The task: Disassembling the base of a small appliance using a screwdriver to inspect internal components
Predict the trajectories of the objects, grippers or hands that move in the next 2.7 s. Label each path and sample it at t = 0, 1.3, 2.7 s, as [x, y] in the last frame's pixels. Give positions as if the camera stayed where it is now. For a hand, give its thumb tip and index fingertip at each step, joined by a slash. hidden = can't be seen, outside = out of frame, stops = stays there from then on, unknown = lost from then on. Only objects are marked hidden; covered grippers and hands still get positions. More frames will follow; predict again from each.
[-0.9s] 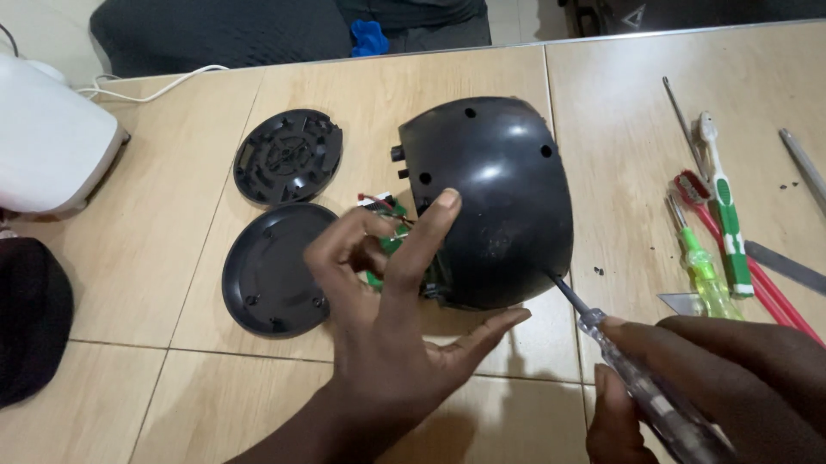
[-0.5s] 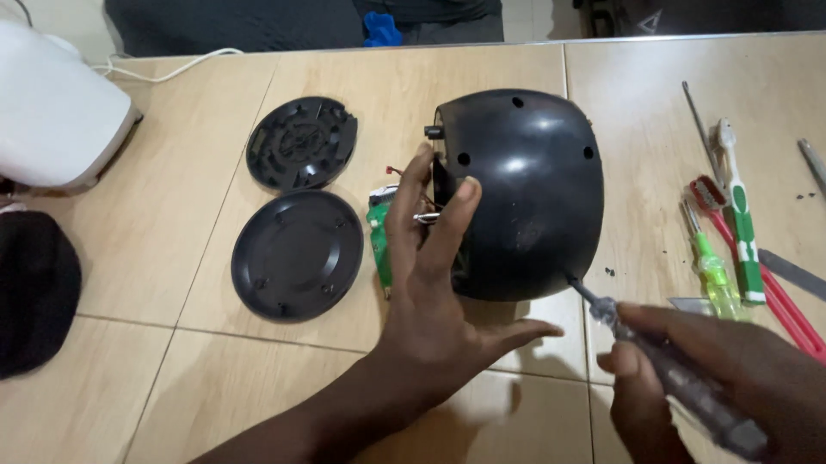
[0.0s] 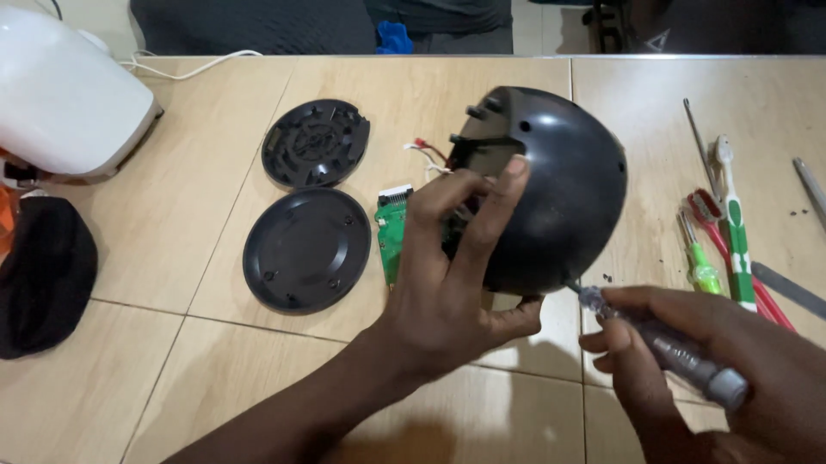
black rounded appliance housing: [539, 189] [554, 221] [564, 217]
clear-handled screwdriver: [658, 344] [667, 374] [689, 385]
left hand: [536, 274]/[515, 179] [571, 311]/[547, 208] [581, 300]/[547, 199]
right hand: [613, 315]/[602, 293] [628, 368]/[613, 337] [655, 367]/[643, 339]

